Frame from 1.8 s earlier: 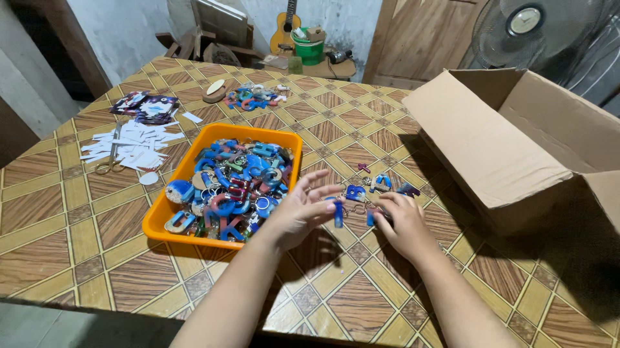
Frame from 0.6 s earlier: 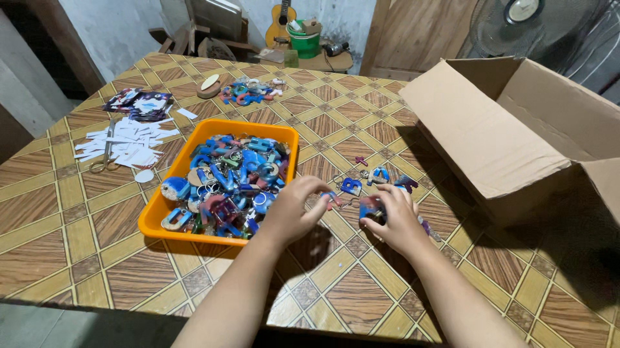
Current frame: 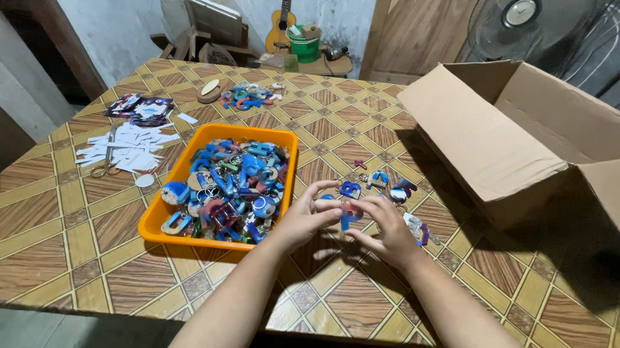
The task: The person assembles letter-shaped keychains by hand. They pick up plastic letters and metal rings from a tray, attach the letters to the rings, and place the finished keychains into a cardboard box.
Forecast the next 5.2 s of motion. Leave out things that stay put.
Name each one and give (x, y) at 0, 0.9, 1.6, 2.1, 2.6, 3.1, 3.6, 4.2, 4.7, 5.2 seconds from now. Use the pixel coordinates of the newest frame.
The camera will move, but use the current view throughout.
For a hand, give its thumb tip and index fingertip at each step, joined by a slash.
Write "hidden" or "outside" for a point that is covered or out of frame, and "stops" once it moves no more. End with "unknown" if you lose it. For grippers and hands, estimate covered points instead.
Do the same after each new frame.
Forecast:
pink and blue letter keychain with a straight stem: (348, 216) (338, 217) hidden hidden (340, 220) (347, 217) (255, 152) hidden hidden hidden
blue and beige letter keychain: hidden hidden (381, 203) (381, 203) (381, 203) (381, 203) (381, 203) (351, 232) (340, 224) (344, 218)
left hand: (344, 214)/(338, 182) (317, 193)/(326, 182) (324, 197)/(318, 179) (339, 210)/(341, 191) (346, 218)/(339, 191) (345, 223)/(343, 216) (256, 164)/(246, 154) (341, 208)/(348, 205) (341, 207)/(356, 209) (335, 208)/(358, 201)
right hand: (348, 231)/(350, 202) (349, 228)/(352, 217) (349, 228)/(347, 220) (331, 250)/(332, 233) (344, 227)/(339, 224) (358, 213)/(348, 220) (399, 211)/(404, 212) (382, 198)/(376, 198) (381, 195)/(379, 194) (378, 197)/(373, 191)

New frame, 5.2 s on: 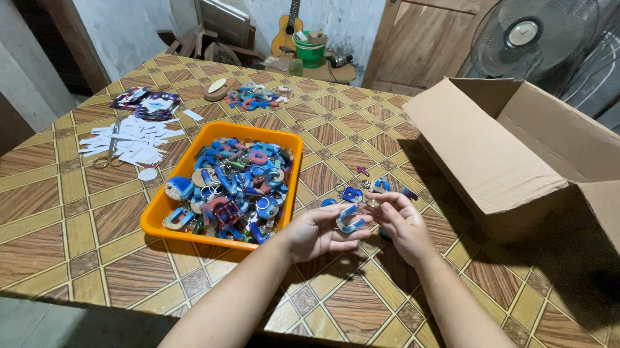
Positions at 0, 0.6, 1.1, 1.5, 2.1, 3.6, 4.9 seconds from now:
pink and blue U keychain: (329, 203) (329, 203) (329, 203) (329, 203) (329, 203) (359, 218) (353, 210)
blue and beige letter keychain: (350, 220) (355, 207) (360, 203) (354, 208) (345, 211) hidden hidden
left hand: (341, 210)/(363, 205) (347, 216)/(345, 190) (340, 210)/(346, 189) (340, 212)/(346, 185) (339, 211)/(336, 190) (267, 172)/(260, 166) (347, 213)/(343, 197)
right hand: (384, 202)/(378, 196) (351, 225)/(360, 218) (373, 210)/(365, 207) (354, 226)/(354, 216) (385, 204)/(384, 196) (385, 203)/(380, 200) (355, 228)/(362, 193)

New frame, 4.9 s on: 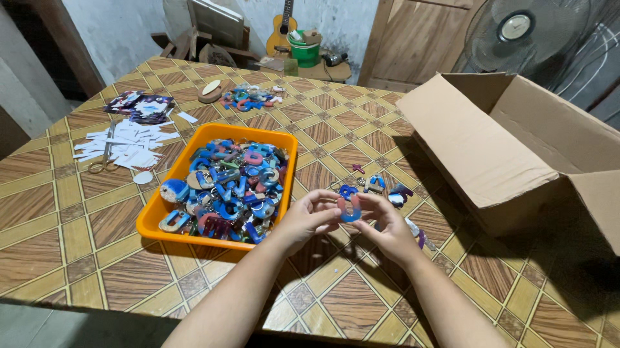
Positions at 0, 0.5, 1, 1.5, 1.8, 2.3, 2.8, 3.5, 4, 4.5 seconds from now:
pink and blue U keychain: (349, 209) (349, 211) (349, 215) (345, 219) (341, 221) (339, 230) (340, 220) (349, 214) (354, 212) (360, 217)
left hand: (342, 212)/(338, 196) (340, 211)/(341, 197) (342, 213)/(343, 199) (343, 216)/(339, 205) (339, 214)/(340, 205) (340, 213)/(343, 205) (329, 201)/(338, 197) (326, 195)/(346, 193) (348, 228)/(350, 193) (355, 227)/(355, 204)
right hand: (351, 227)/(357, 191) (364, 213)/(360, 196) (353, 232)/(358, 203) (350, 231)/(354, 208) (351, 226)/(351, 218) (358, 215)/(355, 215) (339, 243)/(349, 205) (342, 234)/(354, 202) (352, 227)/(359, 194) (355, 235)/(364, 205)

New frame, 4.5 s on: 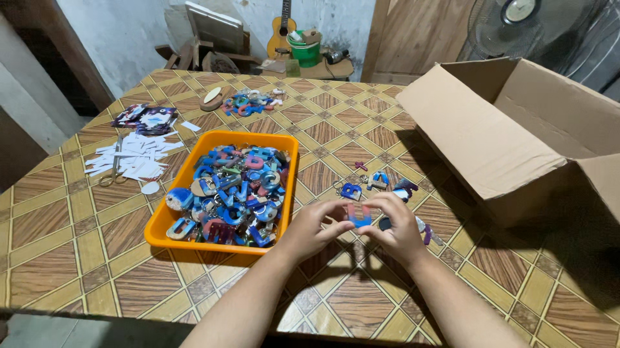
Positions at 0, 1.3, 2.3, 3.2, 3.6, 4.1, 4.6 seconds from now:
pink and blue U keychain: (358, 216) (352, 217) (218, 162) (213, 211) (211, 230) stops
translucent white letter keychain: (420, 224) (420, 224) (420, 224) (395, 211) (362, 222) (352, 216) (354, 217)
left hand: (354, 225)/(354, 203) (343, 208)/(345, 207) (225, 173)/(217, 151) (213, 179)/(206, 171) (355, 243)/(357, 198) (355, 232)/(352, 194) (354, 232)/(348, 191)
right hand: (356, 233)/(363, 203) (362, 203)/(347, 236) (410, 206)/(413, 205) (394, 211)/(392, 190) (364, 218)/(365, 198) (357, 234)/(358, 196) (360, 229)/(358, 201)

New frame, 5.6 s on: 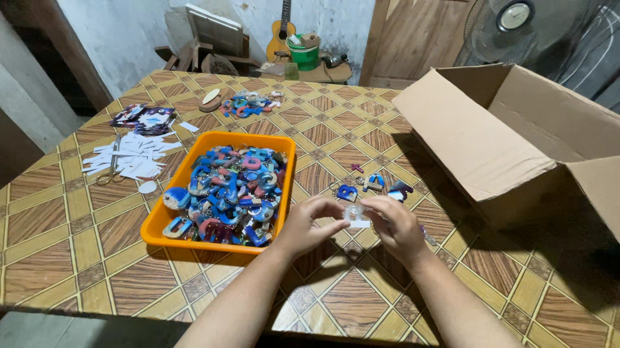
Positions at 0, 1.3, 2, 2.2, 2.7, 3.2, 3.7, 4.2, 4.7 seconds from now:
translucent white letter keychain: (356, 217) (365, 207) (358, 207) (356, 205) (350, 205) (348, 213) (343, 218) (508, 110) hidden
left hand: (346, 224)/(344, 208) (350, 220)/(356, 220) (346, 213)/(351, 215) (343, 210)/(344, 206) (336, 203)/(337, 204) (329, 199)/(333, 200) (327, 201)/(329, 202) (335, 213)/(335, 220) (335, 210)/(335, 221)
right hand: (366, 212)/(360, 203) (382, 197)/(376, 197) (373, 201)/(370, 199) (373, 207)/(367, 201) (366, 212)/(364, 206) (358, 243)/(354, 246) (355, 246)/(350, 245) (527, 114)/(525, 111) (569, 159)/(573, 157)

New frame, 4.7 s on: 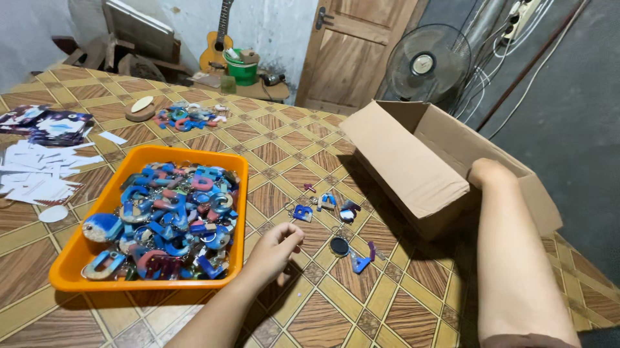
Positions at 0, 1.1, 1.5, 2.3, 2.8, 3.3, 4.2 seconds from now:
round keychain with black back and blue-green face: (339, 246) (298, 222) (295, 231) (303, 219) (296, 224) (298, 223) (460, 169)
left hand: (301, 232)/(301, 244) (289, 223)/(286, 215) (273, 216)/(275, 198) (264, 217)/(275, 190) (286, 222)/(283, 202) (286, 220)/(286, 201) (299, 233)/(297, 227)
right hand: (477, 183)/(477, 181) (307, 223)/(305, 206) (306, 230)/(302, 212) (314, 224)/(313, 210) (306, 244)/(298, 246) (305, 240)/(298, 241) (475, 167)/(472, 158)

